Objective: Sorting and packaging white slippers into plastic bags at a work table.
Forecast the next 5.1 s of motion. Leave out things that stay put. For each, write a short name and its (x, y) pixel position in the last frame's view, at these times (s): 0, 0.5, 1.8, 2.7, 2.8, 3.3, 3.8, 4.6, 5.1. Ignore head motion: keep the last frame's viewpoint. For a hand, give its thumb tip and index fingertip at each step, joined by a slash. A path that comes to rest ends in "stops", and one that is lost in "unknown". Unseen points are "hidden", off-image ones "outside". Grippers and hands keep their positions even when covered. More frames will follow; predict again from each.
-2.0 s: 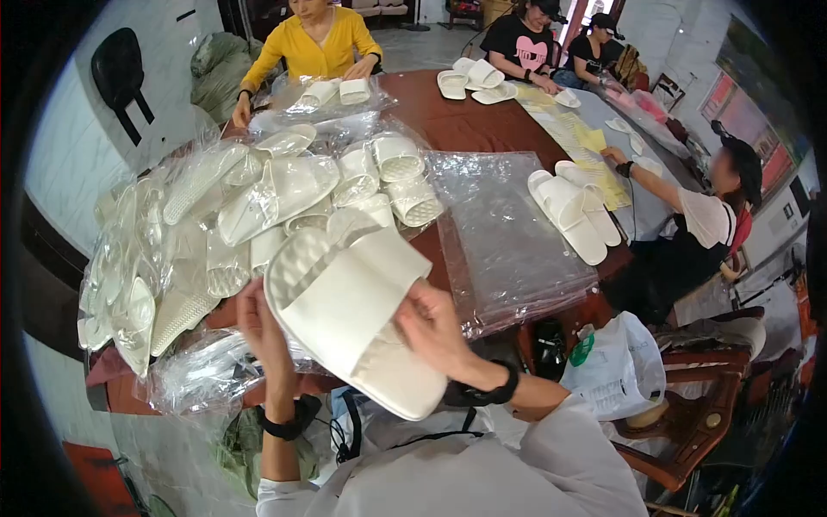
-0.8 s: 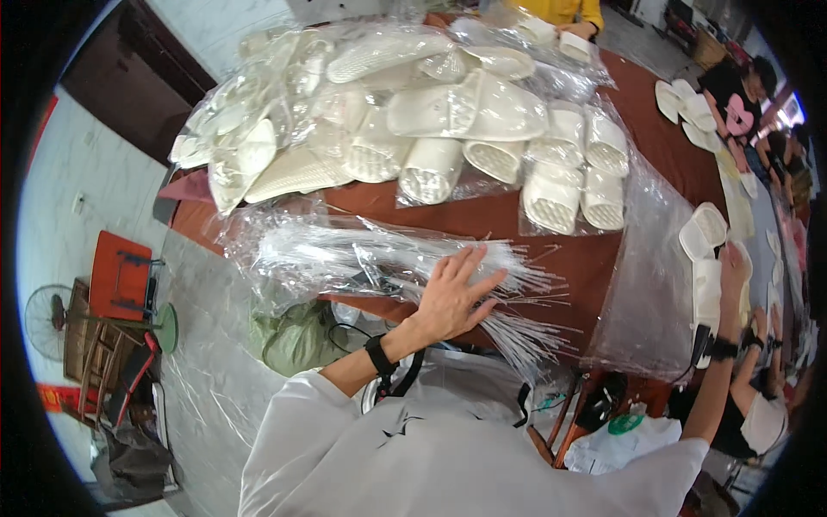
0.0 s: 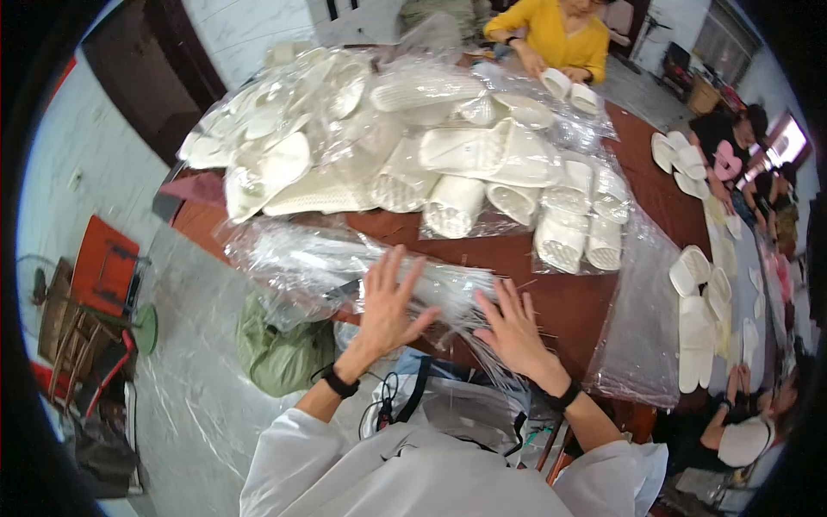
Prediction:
bundle of white plastic ties in clear wrapper: (362, 274) (355, 269) (385, 271) stops
clear plastic bag: (424, 88) (424, 88) (440, 94) (521, 296) (516, 317) (521, 277) (554, 231) (572, 149) (614, 252)
white slipper: hidden hidden hidden (465, 263) (470, 282) (480, 246) (506, 228) (498, 246) (498, 246)
white slipper: hidden hidden hidden (547, 308) (537, 330) (540, 293) (572, 273) (549, 283) (549, 283)
left hand: (436, 307)/(421, 259) (420, 295)/(408, 255) (396, 91)/(414, 77) (466, 271)/(468, 242) (465, 291)/(472, 261) (469, 213)/(469, 209) (485, 141)/(482, 153) (493, 1)/outside (555, 179)/(556, 186)
right hand: (478, 332)/(480, 293) (474, 351)/(496, 298) (504, 344)/(507, 327) (628, 286)/(644, 245) (607, 276)/(597, 274) (609, 248)/(604, 253) (680, 210)/(667, 214) (682, 191)/(673, 183) (705, 274)/(691, 265)

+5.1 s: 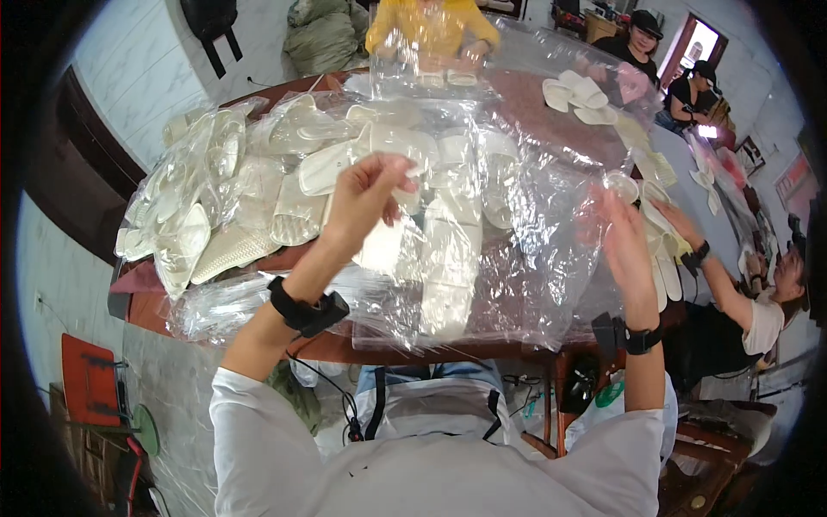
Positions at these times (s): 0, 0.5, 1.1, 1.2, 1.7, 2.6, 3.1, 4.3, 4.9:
clear plastic bag: (504, 207) (528, 256) (560, 251) (571, 255) (574, 251) (581, 246) stops
white slipper: (390, 248) (390, 248) (390, 248) (390, 248) (390, 248) (393, 237) (398, 315) stops
white slipper: (450, 258) (450, 258) (450, 258) (450, 258) (450, 258) (458, 265) (481, 302) (466, 288) (466, 288)
thin white plastic tie: hidden hidden hidden hidden hidden hidden hidden (395, 312) (421, 309)
left hand: (401, 163)/(410, 169) (459, 224)/(463, 229) (505, 218)/(498, 219) (518, 217)/(501, 188) (544, 302)/(551, 261) (411, 258)/(371, 227) (389, 320)/(393, 265) (369, 317)/(375, 302) (391, 323)/(404, 310)
right hand: (612, 191)/(596, 188) (601, 280)/(599, 293) (623, 290)/(620, 289) (623, 286)/(623, 284) (632, 294)/(638, 289) (483, 260)/(494, 226) (509, 294)/(509, 257) (419, 331)/(418, 322) (443, 315)/(441, 305)

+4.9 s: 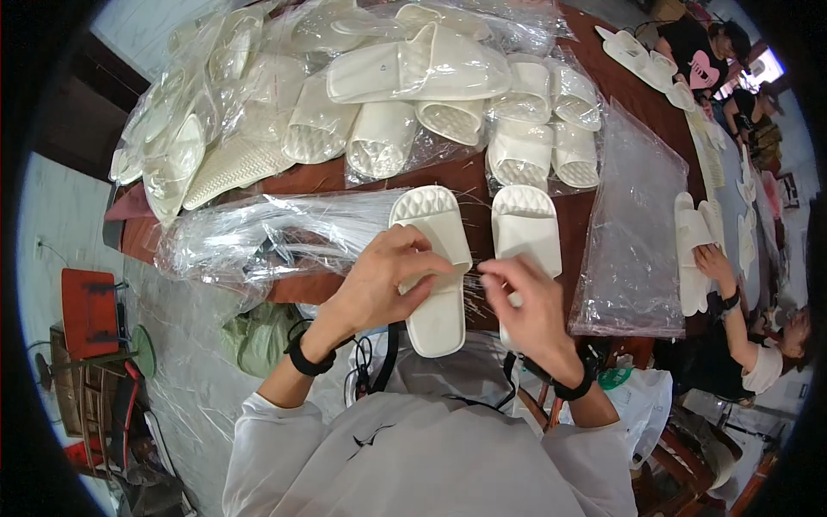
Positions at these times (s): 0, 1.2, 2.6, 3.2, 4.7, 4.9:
white slipper: (432, 269) (431, 268) (445, 273) (530, 272) (734, 282) (734, 282)
white slipper: (526, 252) (527, 265) (526, 254) (597, 246) (727, 267) (727, 267)
thin white plastic tie: (468, 269) (489, 185) hidden hidden hidden hidden
left hand: (427, 280)/(447, 268) (471, 184)/(471, 182) (447, 228)/(439, 218) (497, 234)/(501, 218) (483, 103)/(496, 72) (489, 94)/(508, 73)
right hand: (492, 281)/(492, 269) (524, 253)/(544, 216) (481, 280)/(501, 249) (558, 280)/(568, 259) (560, 251)/(560, 238) (537, 263)/(535, 248)

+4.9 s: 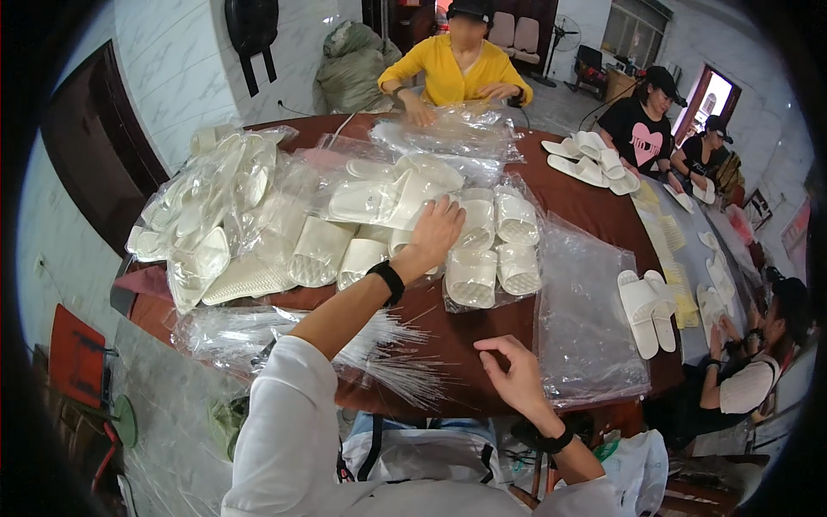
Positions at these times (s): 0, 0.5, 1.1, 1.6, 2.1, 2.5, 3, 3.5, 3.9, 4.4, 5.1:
clear plastic bag: (394, 191) (405, 178) (444, 169) (471, 243) (505, 321) (478, 381) (495, 395) (497, 402) (530, 371) (559, 319) (584, 319)
white slipper: (385, 200) (376, 196) (386, 166) (373, 269) stops
white slipper: hidden (449, 177) (465, 204) (441, 291) (447, 311) stops
left hand: (446, 229)/(459, 209) (419, 159)/(435, 151) (407, 76)/(425, 58) (374, 94)/(383, 70) (435, 167)/(433, 172) (457, 266)/(454, 267) (507, 307)/(500, 298) (513, 314)/(506, 311) (516, 250)/(512, 252) (546, 193)/(544, 200) (550, 323)/(519, 292)
right hand: (486, 356)/(482, 344) (504, 331)/(501, 317) (543, 222)/(539, 219) (641, 218)/(635, 204) (696, 258)/(684, 244) (594, 311)/(601, 297) (520, 292)/(524, 286) (548, 309)/(544, 307) (617, 309)/(615, 293) (606, 360)/(602, 352) (618, 330)/(619, 332)

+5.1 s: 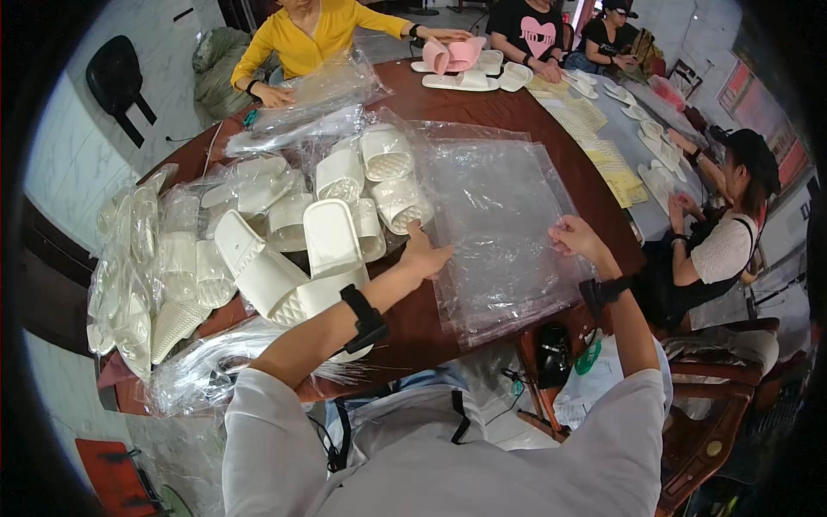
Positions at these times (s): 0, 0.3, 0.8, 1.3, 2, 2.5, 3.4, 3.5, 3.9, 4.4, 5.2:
clear plastic bag: (498, 233) (503, 229) (499, 218) (459, 242) stops
white slipper: (262, 268) (262, 268) (262, 268) (259, 269) (300, 319) (304, 322) (295, 317) stops
white slipper: (337, 269) (337, 269) (337, 269) (337, 269) (386, 276) (379, 285) stops
thin white plastic tie: hidden hidden hidden hidden hidden (376, 358) (399, 345) stops
left hand: (458, 250)/(418, 229) (464, 250)/(419, 222) (478, 301)/(445, 237) (262, 278)/(249, 257) (300, 327)/(303, 314) (303, 336)/(299, 312) (388, 346)/(391, 339) (389, 349)/(392, 342) (388, 351)/(389, 344) (385, 353)/(390, 345) (385, 357)/(387, 351)
right hand: (548, 230)/(551, 231) (564, 256)/(588, 224) (570, 258)/(594, 233) (377, 299)/(368, 272) (404, 274)/(399, 262) (412, 318)/(411, 310) (406, 353)/(408, 347) (407, 352)/(409, 345) (410, 350)/(412, 345) (405, 353)/(404, 345) (412, 346)/(418, 339)

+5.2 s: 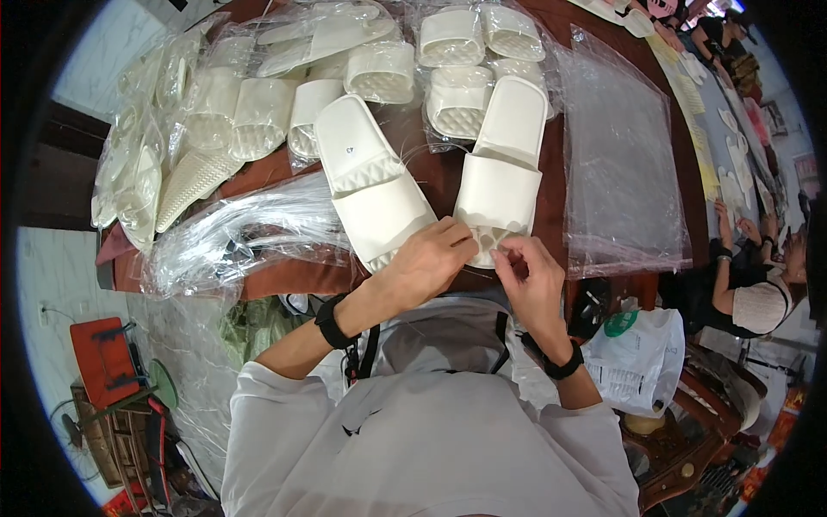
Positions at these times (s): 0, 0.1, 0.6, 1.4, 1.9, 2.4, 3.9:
white slipper: (372, 184) (372, 184) (372, 184) (372, 184) (372, 184) (372, 184) (661, 163)
white slipper: (501, 172) (501, 172) (501, 172) (501, 172) (501, 172) (501, 172) (712, 166)
left hand: (463, 260)/(471, 253) (464, 260)/(472, 253) (466, 250)/(477, 235) (472, 244)/(472, 236) (480, 245)/(484, 238) (468, 248)/(483, 237) (523, 172)/(541, 152)
right hand: (499, 255)/(509, 249) (494, 251)/(504, 244) (490, 245)/(498, 241) (490, 251)/(498, 242) (500, 252)/(504, 247) (493, 250)/(500, 244) (692, 170)/(691, 173)

